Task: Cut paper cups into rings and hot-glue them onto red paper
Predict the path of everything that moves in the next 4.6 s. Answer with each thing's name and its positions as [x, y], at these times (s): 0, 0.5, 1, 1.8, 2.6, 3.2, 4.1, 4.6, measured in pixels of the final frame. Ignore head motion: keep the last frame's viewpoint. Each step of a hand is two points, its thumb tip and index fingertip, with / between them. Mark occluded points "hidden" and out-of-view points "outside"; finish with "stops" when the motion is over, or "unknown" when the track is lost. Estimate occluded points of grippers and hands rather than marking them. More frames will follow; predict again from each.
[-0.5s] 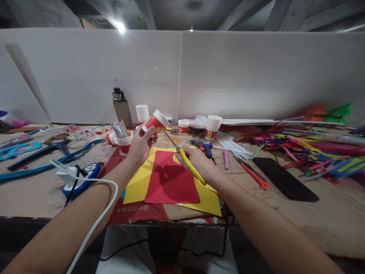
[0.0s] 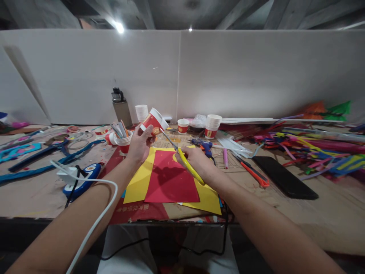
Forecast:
red and white paper cup: [153, 123] [153, 121] [153, 124] [158, 127] [163, 134] [164, 133] stops
left hand: [153, 126]/[149, 124] [151, 124]/[148, 122] [146, 121]/[145, 123] [156, 126]/[153, 130] [162, 131]/[160, 136] [162, 130]/[157, 134] [163, 131]/[162, 133] [163, 131]/[162, 131]

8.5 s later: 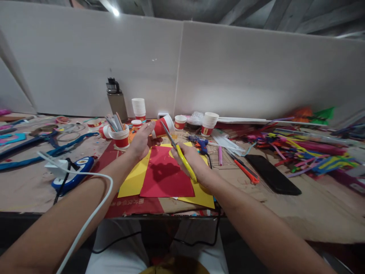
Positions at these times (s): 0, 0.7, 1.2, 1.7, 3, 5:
left hand: [157, 121]/[159, 126] [161, 125]/[160, 123] [161, 125]/[161, 122] [162, 128]/[161, 122] [159, 125]/[158, 117] [162, 129]/[161, 120]

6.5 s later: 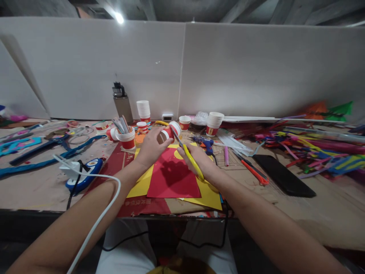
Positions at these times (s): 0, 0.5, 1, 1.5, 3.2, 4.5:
red and white paper cup: [168, 134] [162, 138] [151, 133] [156, 132] [153, 131] [158, 129]
scissors with yellow and red handles: [186, 149] [186, 151] [173, 170] [176, 171] [176, 171] [191, 126]
paper cup ring with white rim: hidden hidden [171, 136] [172, 137] [99, 142] [99, 142]
left hand: [171, 139]/[168, 128] [165, 134]/[161, 133] [146, 121]/[149, 130] [150, 125]/[153, 130] [150, 125]/[148, 123] [151, 121]/[161, 128]
right hand: [177, 148]/[181, 155] [178, 149]/[181, 157] [177, 169]/[177, 165] [177, 139]/[174, 137] [157, 149]/[155, 148] [179, 140]/[183, 116]

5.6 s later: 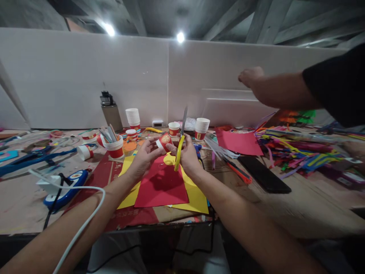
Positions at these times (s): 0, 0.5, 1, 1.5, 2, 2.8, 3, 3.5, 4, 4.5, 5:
red and white paper cup: [164, 142] [164, 142] [150, 135] [140, 127] [141, 129] stops
scissors with yellow and red handles: [181, 140] [180, 141] [174, 147] [169, 152] [166, 156] stops
left hand: [164, 149]/[161, 139] [163, 147]/[162, 140] [148, 135]/[146, 135] [141, 131]/[136, 127] [145, 136]/[135, 125] [144, 134]/[138, 127] stops

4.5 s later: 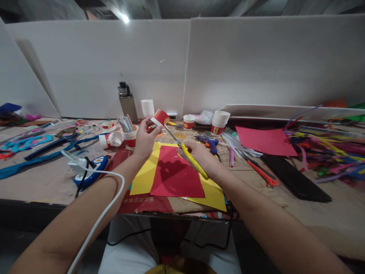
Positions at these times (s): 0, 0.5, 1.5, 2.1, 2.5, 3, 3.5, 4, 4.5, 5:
red and white paper cup: [160, 119] [161, 119] [161, 119] [166, 123] [166, 124] [166, 125] [166, 125] [166, 124] [168, 125] [169, 127]
left hand: [162, 126]/[156, 117] [162, 125]/[156, 117] [161, 124]/[157, 119] [165, 125]/[162, 125] [165, 125]/[159, 126] [165, 125]/[160, 127] [164, 125]/[160, 126] [164, 126]/[160, 125] [166, 127]/[161, 127] [167, 129]/[161, 129]

